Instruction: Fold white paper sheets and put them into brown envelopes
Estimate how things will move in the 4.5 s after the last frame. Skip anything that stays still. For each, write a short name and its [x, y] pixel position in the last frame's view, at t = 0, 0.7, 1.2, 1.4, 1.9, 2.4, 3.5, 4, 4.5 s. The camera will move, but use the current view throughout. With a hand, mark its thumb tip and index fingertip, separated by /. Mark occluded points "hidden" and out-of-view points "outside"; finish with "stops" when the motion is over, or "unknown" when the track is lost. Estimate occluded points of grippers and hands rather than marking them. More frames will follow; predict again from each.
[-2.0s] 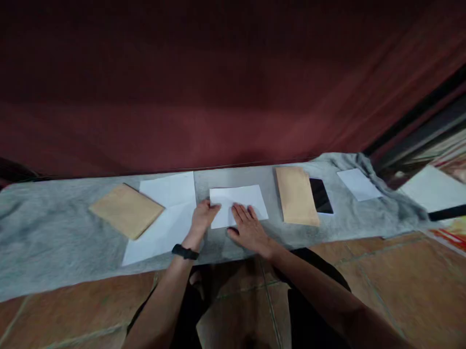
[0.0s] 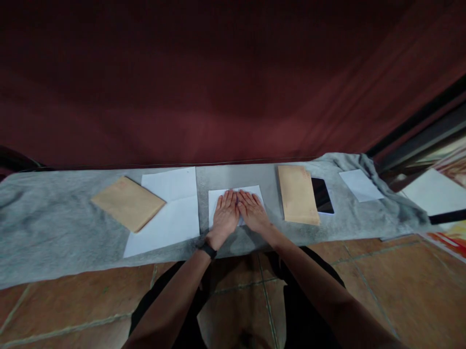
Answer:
left hand: [236, 207]/[236, 195] [230, 205]/[220, 192] [233, 213]/[228, 196] [243, 226]/[243, 206] [231, 218]/[224, 203] [231, 210]/[224, 195] [230, 204]/[222, 191] [229, 204]/[216, 192] [235, 211]/[228, 196]
right hand: [240, 206]/[237, 195] [247, 202]/[254, 189] [246, 207]/[250, 192] [237, 220]/[236, 204] [247, 217]/[254, 200] [247, 206]/[252, 193] [240, 201]/[245, 188] [247, 200]/[254, 188] [243, 207]/[247, 192]

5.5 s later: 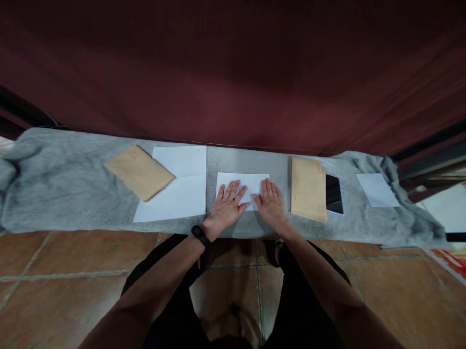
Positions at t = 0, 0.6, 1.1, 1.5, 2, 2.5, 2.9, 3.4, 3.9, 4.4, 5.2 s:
folded white paper sheet: [244, 192] [244, 191] [243, 191] [244, 191] [247, 188] [245, 192] [244, 201] [247, 202] [245, 193] [245, 194] [244, 187]
left hand: [247, 205]/[245, 188] [247, 196]/[244, 182] [243, 191]/[236, 176] [239, 189]/[230, 174] [236, 182]/[229, 170] [213, 162]/[218, 161] [247, 197]/[250, 188] [236, 177]/[238, 176] [229, 210]/[236, 196] [234, 209]/[233, 211] [230, 183]/[228, 187]
right hand: [255, 196]/[264, 182] [249, 197]/[249, 182] [250, 195]/[255, 181] [267, 189]/[272, 180] [270, 184]/[267, 188] [252, 209]/[244, 207] [255, 230]/[246, 213] [265, 221]/[251, 210] [265, 205]/[255, 200] [262, 212]/[257, 209] [260, 187]/[263, 191]

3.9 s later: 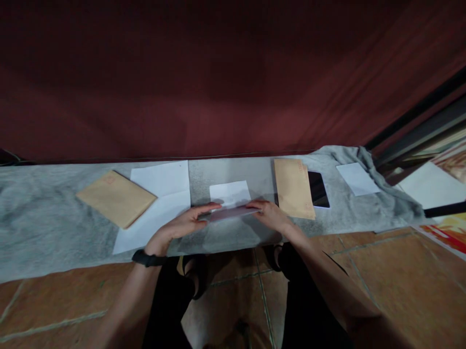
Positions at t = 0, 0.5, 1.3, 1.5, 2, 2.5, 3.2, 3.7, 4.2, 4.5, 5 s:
left hand: [215, 223]/[222, 208] [220, 222]/[221, 223] [215, 194]/[215, 199] [215, 195]/[215, 195] [213, 196]/[210, 185] [217, 195]/[215, 186] [234, 200]/[224, 187] [222, 198]/[212, 186] [240, 204]/[240, 190] [232, 201]/[232, 186] [227, 197]/[218, 185]
right hand: [253, 212]/[243, 208] [250, 219]/[246, 217] [247, 194]/[251, 198] [246, 193]/[250, 195] [245, 191]/[246, 186] [229, 203]/[229, 190] [240, 198]/[241, 185] [248, 196]/[251, 184] [230, 197]/[226, 187] [232, 195]/[232, 185] [238, 196]/[242, 183]

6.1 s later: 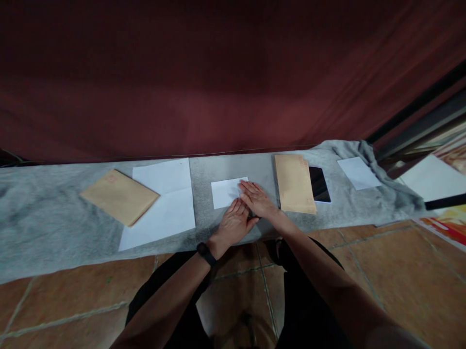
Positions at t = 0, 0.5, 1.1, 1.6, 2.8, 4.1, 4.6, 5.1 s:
left hand: [257, 220]/[251, 202] [246, 215]/[244, 199] [244, 200]/[246, 189] [244, 192]/[243, 181] unknown
right hand: [242, 196]/[238, 187] [245, 194]/[244, 182] [241, 219]/[240, 204] [246, 211]/[239, 203] [234, 211]/[236, 194] [253, 191]/[251, 182] [237, 195]/[232, 187] [237, 197]/[237, 185]

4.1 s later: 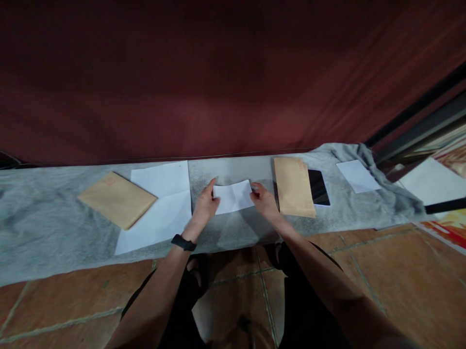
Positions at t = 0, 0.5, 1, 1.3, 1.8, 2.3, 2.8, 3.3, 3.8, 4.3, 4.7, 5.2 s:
right hand: [252, 194]/[250, 185] [235, 199]/[231, 190] [235, 200]/[236, 188] [240, 199]/[242, 185] [245, 196]/[247, 183] [230, 209]/[225, 202] [234, 200]/[230, 191] [235, 203]/[237, 188] [240, 202]/[246, 187] [244, 201]/[250, 186] [240, 200]/[237, 193] [239, 199]/[236, 193]

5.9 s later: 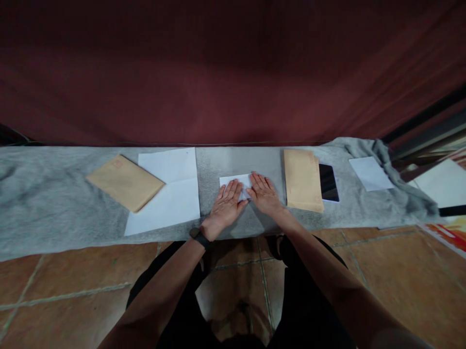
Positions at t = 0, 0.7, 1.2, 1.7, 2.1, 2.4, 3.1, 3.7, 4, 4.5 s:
brown envelope with red markings: [126, 182] [126, 182] [126, 182] [126, 182] [126, 182] [130, 182] [138, 181] [162, 190] stops
left hand: [245, 201]/[241, 185] [242, 200]/[235, 183] [249, 206]/[247, 189] [242, 204]/[235, 187] [200, 183]/[196, 173] unknown
right hand: [248, 191]/[250, 176] [251, 192]/[251, 177] [249, 192]/[250, 177] [257, 182]/[262, 170] [233, 203]/[233, 187] [235, 203]/[234, 188] [236, 199]/[233, 188] [224, 199]/[217, 193] [212, 198]/[206, 190] [185, 194]/[189, 184]

